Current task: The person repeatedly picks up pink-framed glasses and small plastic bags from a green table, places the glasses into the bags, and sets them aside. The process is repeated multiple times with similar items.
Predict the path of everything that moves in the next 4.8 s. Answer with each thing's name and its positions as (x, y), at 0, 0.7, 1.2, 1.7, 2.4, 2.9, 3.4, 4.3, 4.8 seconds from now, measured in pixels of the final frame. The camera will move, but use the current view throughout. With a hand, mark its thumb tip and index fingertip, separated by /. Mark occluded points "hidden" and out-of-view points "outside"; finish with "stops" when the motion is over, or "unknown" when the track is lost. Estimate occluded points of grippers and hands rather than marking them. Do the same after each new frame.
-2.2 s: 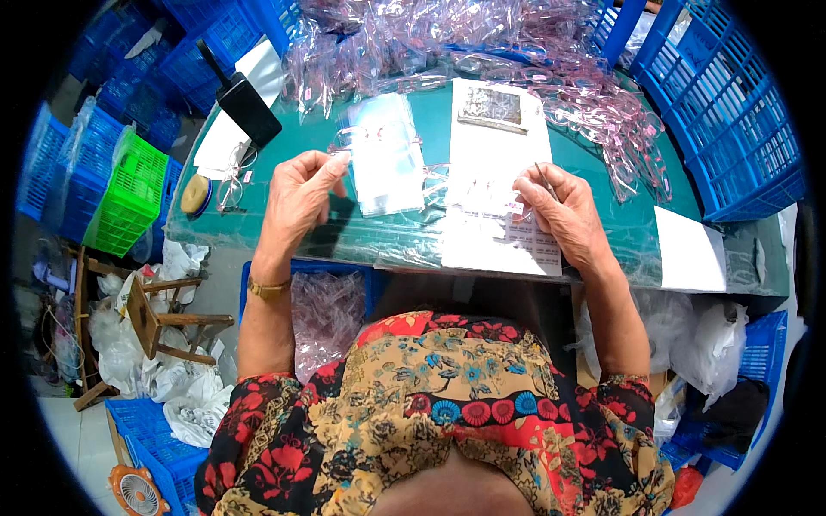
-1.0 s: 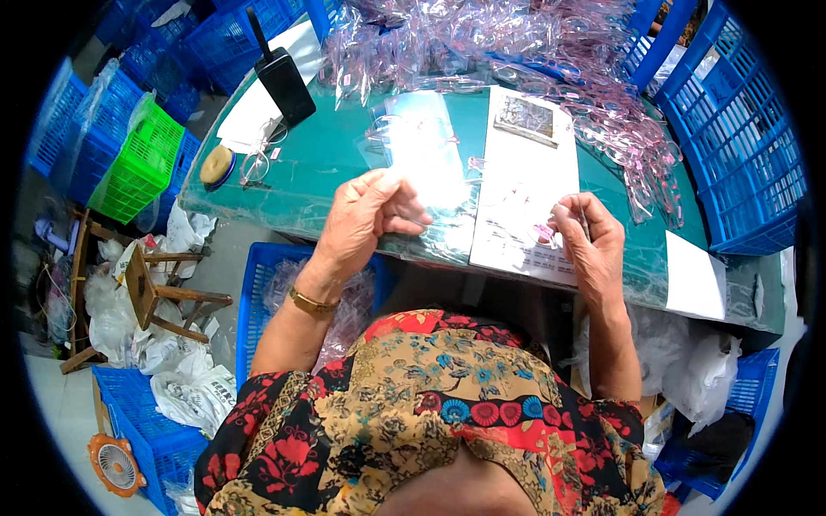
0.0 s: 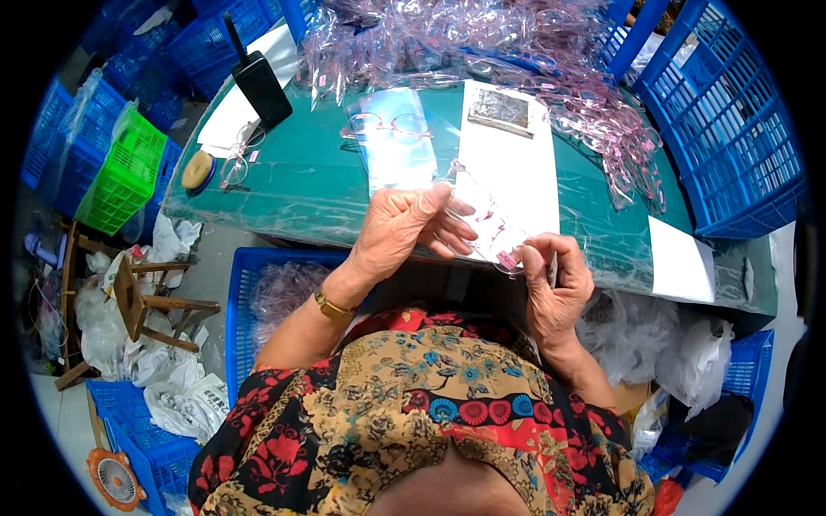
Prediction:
pink-framed glasses: (490, 230) (488, 229) (484, 228) (489, 225) (474, 227) (467, 220) (497, 220) (430, 249) (285, 289)
small clear plastic bag: (441, 213) (447, 200) (461, 212) (460, 208) (461, 219) (467, 226) (498, 239) (432, 256) (285, 289)
small metal tweezers: (552, 270) (549, 270) (545, 274) (548, 274) (534, 274) (537, 277) hidden hidden (482, 315)
left hand: (441, 184)/(465, 216) (457, 207)/(471, 179) (488, 220)/(508, 222) (455, 210)/(462, 227) (455, 181)/(471, 175) (491, 225)/(506, 229) (509, 268)/(507, 289) (402, 144)/(429, 166) (264, 193)/(283, 180)
right hand: (522, 249)/(532, 244) (518, 254)/(531, 222) (511, 256)/(537, 219) (516, 253)/(539, 218) (498, 257)/(521, 221) (491, 275)/(532, 225) (507, 272)/(513, 242) (456, 316)/(448, 288) (472, 311)/(458, 281)

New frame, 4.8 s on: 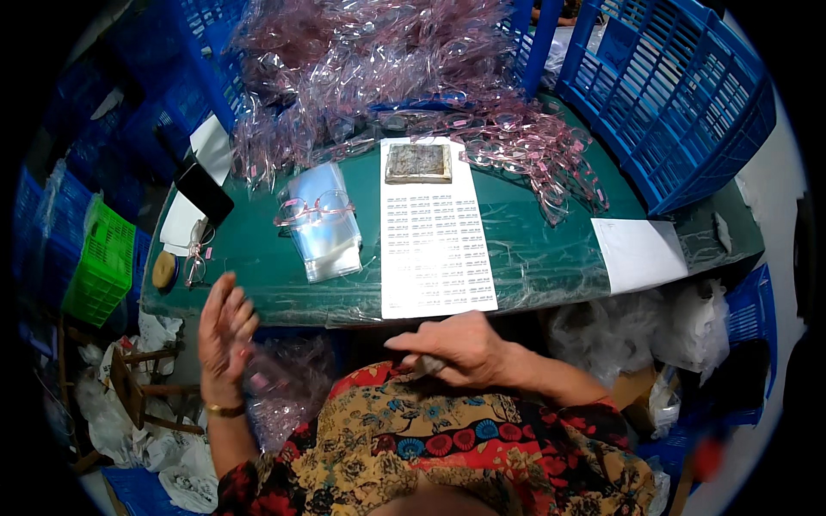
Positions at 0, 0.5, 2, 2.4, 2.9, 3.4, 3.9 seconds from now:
pink-framed glasses: hidden hidden (411, 289) (387, 289) stops
small metal tweezers: (426, 365) (480, 174) (468, 192) (433, 269) (427, 279) stops
left hand: (219, 290)/(234, 275) (317, 180)/(317, 182) (378, 278)/(382, 295) (372, 271)/(391, 285) stops
right hand: (419, 362)/(393, 340) (466, 175)/(464, 180) (450, 193)/(479, 193) (398, 282)/(427, 283) (394, 289)/(430, 281) stops

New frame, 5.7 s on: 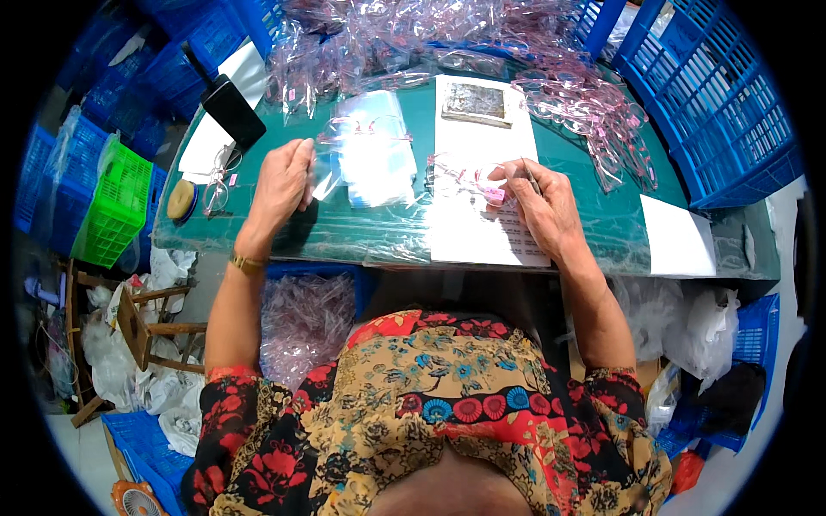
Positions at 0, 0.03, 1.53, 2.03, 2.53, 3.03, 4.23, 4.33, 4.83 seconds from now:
pink-framed glasses: (470, 184) (469, 184) (470, 227) (469, 224) (467, 228) (469, 225) (479, 213) (472, 217) (435, 207)
small clear plastic bag: (328, 170) (321, 174) (394, 186) (404, 190) (411, 202) (427, 211) (459, 214) (443, 201) (437, 216)
small metal tweezers: hidden hidden (536, 276) (534, 272) (536, 266) (539, 253) (543, 260) (536, 256) (503, 263)
left hand: (310, 143)/(309, 170) (303, 144)/(306, 172) (365, 157)/(392, 157) (373, 160)/(405, 166) (385, 169)/(412, 188) (396, 176)/(424, 199) (449, 230)/(458, 226) (417, 187)/(435, 177) (442, 201)/(467, 205)
right hand: (508, 169)/(495, 182) (508, 168)/(495, 181) (503, 252)/(501, 240) (504, 249)/(500, 235) (508, 246)/(497, 238) (511, 240)/(498, 224) (519, 245)/(517, 206) (508, 243)/(507, 204) (464, 259)/(489, 200)

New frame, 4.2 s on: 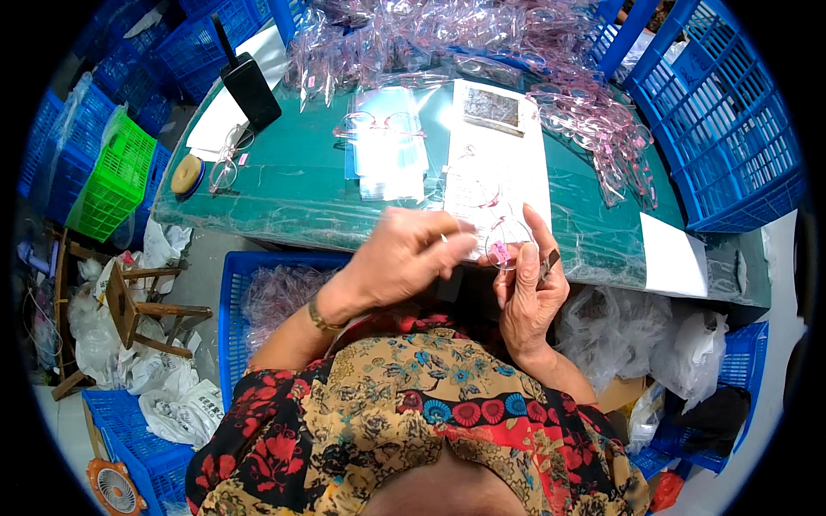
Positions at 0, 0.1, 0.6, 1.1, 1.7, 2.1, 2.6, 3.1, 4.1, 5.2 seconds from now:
pink-framed glasses: (490, 214) (483, 218) (449, 203) (478, 211) (405, 242) hidden hidden hidden hidden hidden
small clear plastic bag: (471, 213) (457, 198) (450, 212) (479, 230) (407, 255) hidden hidden hidden hidden hidden
pink-framed glasses: hidden hidden hidden hidden hidden hidden hidden hidden (520, 154) (448, 222)
small metal tweezers: (549, 264) (543, 261) (511, 264) (492, 280) (468, 299) (445, 302) (450, 303) (505, 266) (567, 162) (517, 142)
left hand: (461, 227)/(468, 225) (435, 181)/(451, 174) (457, 197)/(480, 205) (486, 256)/(486, 263) (362, 157)/(385, 185) (238, 259)/(236, 258) (206, 178)/(193, 171) (327, 110)/(329, 133) (467, 98)/(469, 93) (460, 196)/(462, 228)
right hand: (528, 247)/(527, 211) (518, 245)/(518, 208) (471, 258)/(504, 201) (493, 261)/(500, 217) (440, 286)/(427, 261) (426, 299)/(402, 270) (432, 306)/(411, 282) (490, 273)/(476, 239) (553, 169)/(548, 167) (503, 143)/(523, 145)

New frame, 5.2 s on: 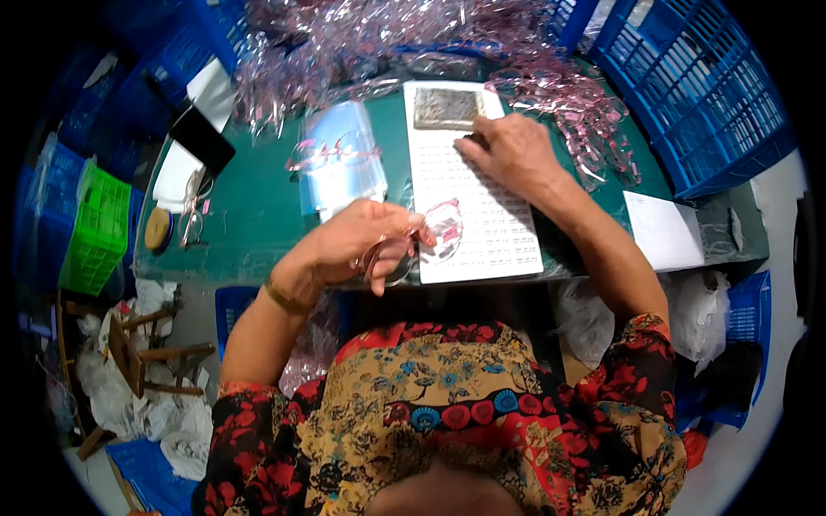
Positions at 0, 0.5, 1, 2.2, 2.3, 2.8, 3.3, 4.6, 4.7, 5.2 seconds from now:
pink-framed glasses: (416, 243) (404, 239) (402, 235) (403, 229) (403, 228) (405, 227) (405, 224) (447, 175) stops
small clear plastic bag: hidden hidden hidden hidden hidden hidden hidden (328, 173) (325, 172) (304, 190)
small metal tweezers: (479, 139) (441, 237) (447, 236) (442, 232) (441, 231) (442, 230) (446, 195) (494, 172) (494, 173) (501, 169)
left hand: (423, 214)/(432, 245) (415, 211)/(420, 235) (415, 208)/(422, 231) (406, 199)/(420, 220) (404, 199)/(415, 223) (403, 198)/(416, 220) (403, 197)/(425, 223) (323, 159)/(301, 190) (317, 161)/(302, 190) (297, 167)/(289, 196)
right hand: (463, 144)/(487, 141) (400, 254)/(431, 244) (403, 249)/(433, 242) (399, 244)/(431, 230) (398, 243)/(433, 230) (398, 245)/(433, 230) (400, 227)/(433, 171) (473, 173)/(477, 161) (472, 173)/(479, 162) (477, 170)/(484, 167)

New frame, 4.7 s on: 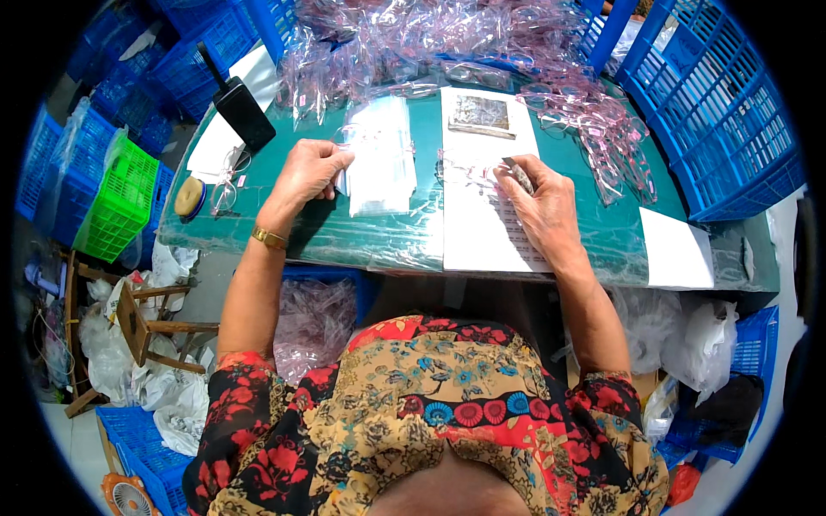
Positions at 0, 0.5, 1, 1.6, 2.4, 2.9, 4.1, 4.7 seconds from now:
pink-framed glasses: (476, 175) (480, 171) (498, 165) (475, 215) (465, 218) (461, 225) (466, 213) (448, 220)
small clear plastic bag: (361, 161) (340, 175) (352, 168) (395, 164) (412, 172) (414, 177) (447, 197) (441, 208)
small metal tweezers: (520, 177) (526, 174) (550, 169) (534, 259) (522, 252) (519, 260) (523, 256) (515, 270)
left hand: (355, 149)/(337, 175) (336, 152)/(326, 178) (329, 148)/(340, 170) (368, 144)/(391, 143) (383, 152)/(407, 149) (376, 152)/(401, 149) (449, 195)/(466, 191) (421, 168)/(451, 171)
right hand: (500, 175)/(507, 166) (504, 172)/(510, 171) (527, 165)/(524, 177) (499, 248)/(511, 236) (486, 243)/(499, 233) (483, 250)/(496, 237) (488, 238)/(503, 233) (466, 266)/(495, 220)

